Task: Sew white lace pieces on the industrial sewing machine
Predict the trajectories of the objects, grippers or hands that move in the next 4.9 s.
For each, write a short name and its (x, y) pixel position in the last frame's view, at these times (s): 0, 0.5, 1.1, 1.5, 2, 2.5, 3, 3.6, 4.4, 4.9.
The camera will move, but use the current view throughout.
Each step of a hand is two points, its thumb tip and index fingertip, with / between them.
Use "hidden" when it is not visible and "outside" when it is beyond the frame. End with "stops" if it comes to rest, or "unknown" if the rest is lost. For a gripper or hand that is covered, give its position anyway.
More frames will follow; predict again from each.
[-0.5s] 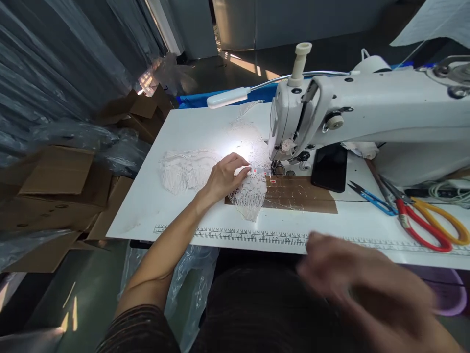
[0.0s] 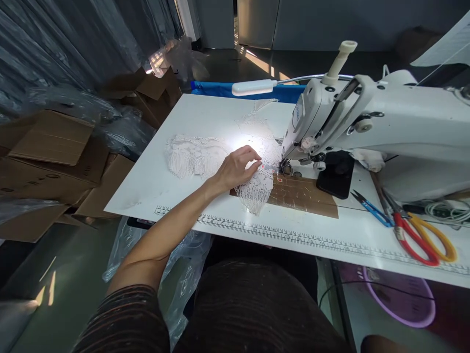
white fringed lace piece: (257, 188) (252, 180) (240, 167) (238, 158) (239, 156) (239, 157) (243, 160) (267, 197) (260, 193) (260, 194)
left hand: (262, 165)/(261, 167) (258, 206)/(257, 207) (239, 152)/(234, 151) (231, 146)/(224, 145) (229, 142)/(225, 142) (228, 142)/(225, 141) (239, 148)/(236, 144) (279, 203)/(286, 194) (277, 186)/(282, 177) (277, 186)/(280, 177)

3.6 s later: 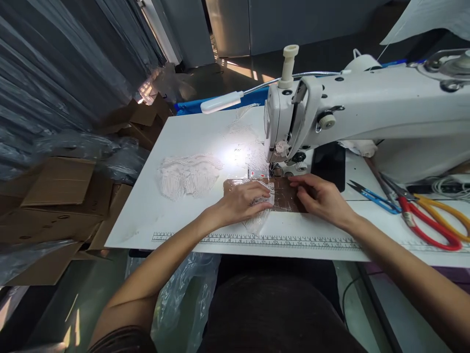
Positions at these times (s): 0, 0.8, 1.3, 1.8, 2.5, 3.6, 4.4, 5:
white fringed lace piece: (258, 207) (253, 202) (253, 204) (252, 204) (254, 207) (251, 205) (254, 210) (255, 218)
left hand: (271, 210)/(276, 201) (268, 193)/(271, 182) (268, 192)/(269, 183) (267, 193)/(268, 182) (271, 195)/(272, 183) (275, 204)/(273, 209) (266, 202)/(270, 207) (269, 215)/(267, 220)
right hand: (299, 191)/(287, 182) (274, 193)/(273, 192) (277, 189)/(281, 192) (275, 195)/(274, 193) (274, 197)/(273, 190) (275, 194)/(278, 198) (269, 205)/(266, 200) (270, 211)/(272, 215)

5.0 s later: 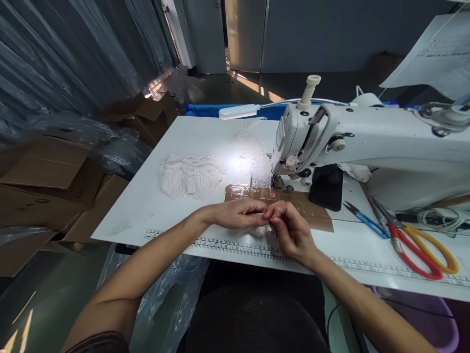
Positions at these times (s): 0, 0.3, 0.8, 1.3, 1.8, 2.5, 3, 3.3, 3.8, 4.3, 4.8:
white fringed lace piece: (257, 226) (247, 228) (262, 226) (257, 222) (256, 222) (248, 232) (262, 225) (267, 225) (273, 230) (270, 237) (267, 237)
left hand: (272, 224)/(267, 229) (258, 231)/(256, 236) (266, 218)/(266, 226) (260, 209)/(256, 221) (268, 213)/(265, 221) (264, 228)/(260, 234) (276, 216)/(272, 216) (270, 211)/(271, 211) (272, 216)/(269, 215) (274, 218)/(269, 229) (280, 233)/(273, 232)
right hand: (273, 220)/(274, 225) (279, 245)/(268, 246) (297, 240)/(284, 239) (305, 229)/(294, 231) (267, 224)/(266, 217) (274, 231)/(269, 234) (271, 225)/(266, 208) (275, 219)/(272, 218) (285, 219)/(284, 224) (281, 225)/(281, 231) (282, 219)/(279, 228)

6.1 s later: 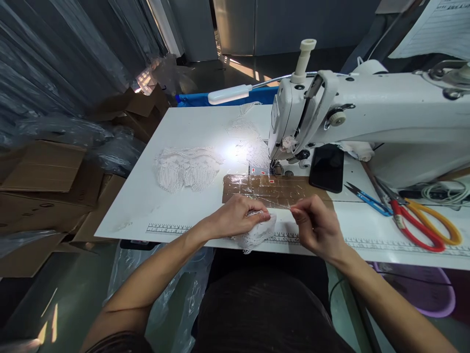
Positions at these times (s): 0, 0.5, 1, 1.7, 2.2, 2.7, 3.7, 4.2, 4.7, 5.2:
white fringed lace piece: (256, 230) (259, 218) (266, 209) (273, 202) (245, 180) (257, 191) (256, 188) stops
white lace piece: (247, 150) (247, 150) (247, 150) (247, 150) (247, 150) (247, 150) (249, 140) (254, 133) (254, 124) (254, 124)
left hand: (273, 215)/(269, 224) (269, 199)/(270, 201) (260, 193)/(257, 194) (284, 208)/(297, 193) (257, 179)/(248, 181) (263, 189)/(267, 179) (261, 161)/(258, 160) (263, 156)/(265, 158) (264, 204)/(263, 207) (262, 190)/(260, 196)
right hand: (291, 213)/(290, 216) (280, 218)/(279, 219) (298, 195)/(300, 201) (310, 183)/(310, 190) (317, 216)/(319, 226) (317, 260)/(313, 267) (283, 224)/(282, 228) (289, 196)/(277, 186) (287, 196)/(273, 193) (267, 206)/(272, 206)

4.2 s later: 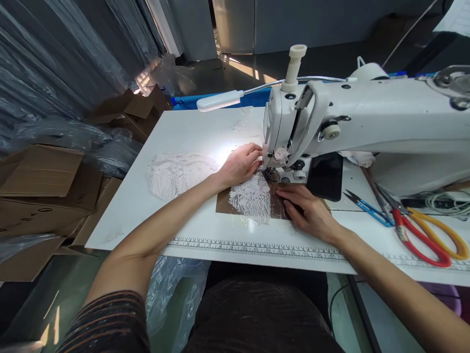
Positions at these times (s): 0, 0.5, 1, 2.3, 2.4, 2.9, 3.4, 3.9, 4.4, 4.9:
left hand: (259, 164)/(261, 165) (259, 215)/(258, 218) (257, 201)/(255, 206) (259, 202)/(256, 206) (260, 202)/(257, 205) (263, 208)/(261, 210) (263, 209)/(261, 197) (263, 211)/(261, 213) (263, 209)/(262, 210) (263, 208)/(260, 209)
right hand: (286, 206)/(273, 196) (283, 206)/(269, 202) (262, 217)/(267, 217) (271, 238)/(279, 248) (274, 302)/(279, 304) (267, 198)/(265, 202) (259, 201)/(264, 212) (269, 203)/(268, 202) (272, 191)/(268, 195) (261, 205)/(264, 204)

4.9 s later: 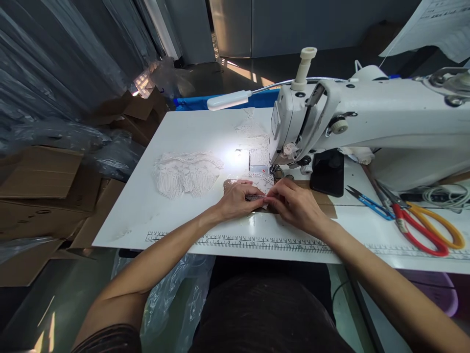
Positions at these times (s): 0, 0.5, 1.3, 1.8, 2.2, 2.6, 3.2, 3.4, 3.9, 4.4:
white fringed lace piece: (261, 185) (264, 195) (261, 196) (262, 193) (261, 195) (263, 198) (262, 193) (262, 197) (251, 218) (253, 223)
left hand: (269, 203)/(266, 204) (270, 211)/(270, 213) (270, 208)/(268, 209) (271, 210)/(269, 203) (268, 208)/(269, 180) (271, 211)/(271, 192) (270, 207)/(268, 211) (271, 208)/(268, 213) (263, 203)/(256, 209) (271, 206)/(268, 213)
right hand: (267, 200)/(270, 200) (279, 188)/(280, 189) (271, 200)/(267, 201) (272, 206)/(274, 212) (261, 202)/(266, 209) (266, 199)/(275, 204) (267, 198)/(273, 206) (272, 197)/(277, 205) (279, 202)/(282, 205) (273, 203)/(268, 199)

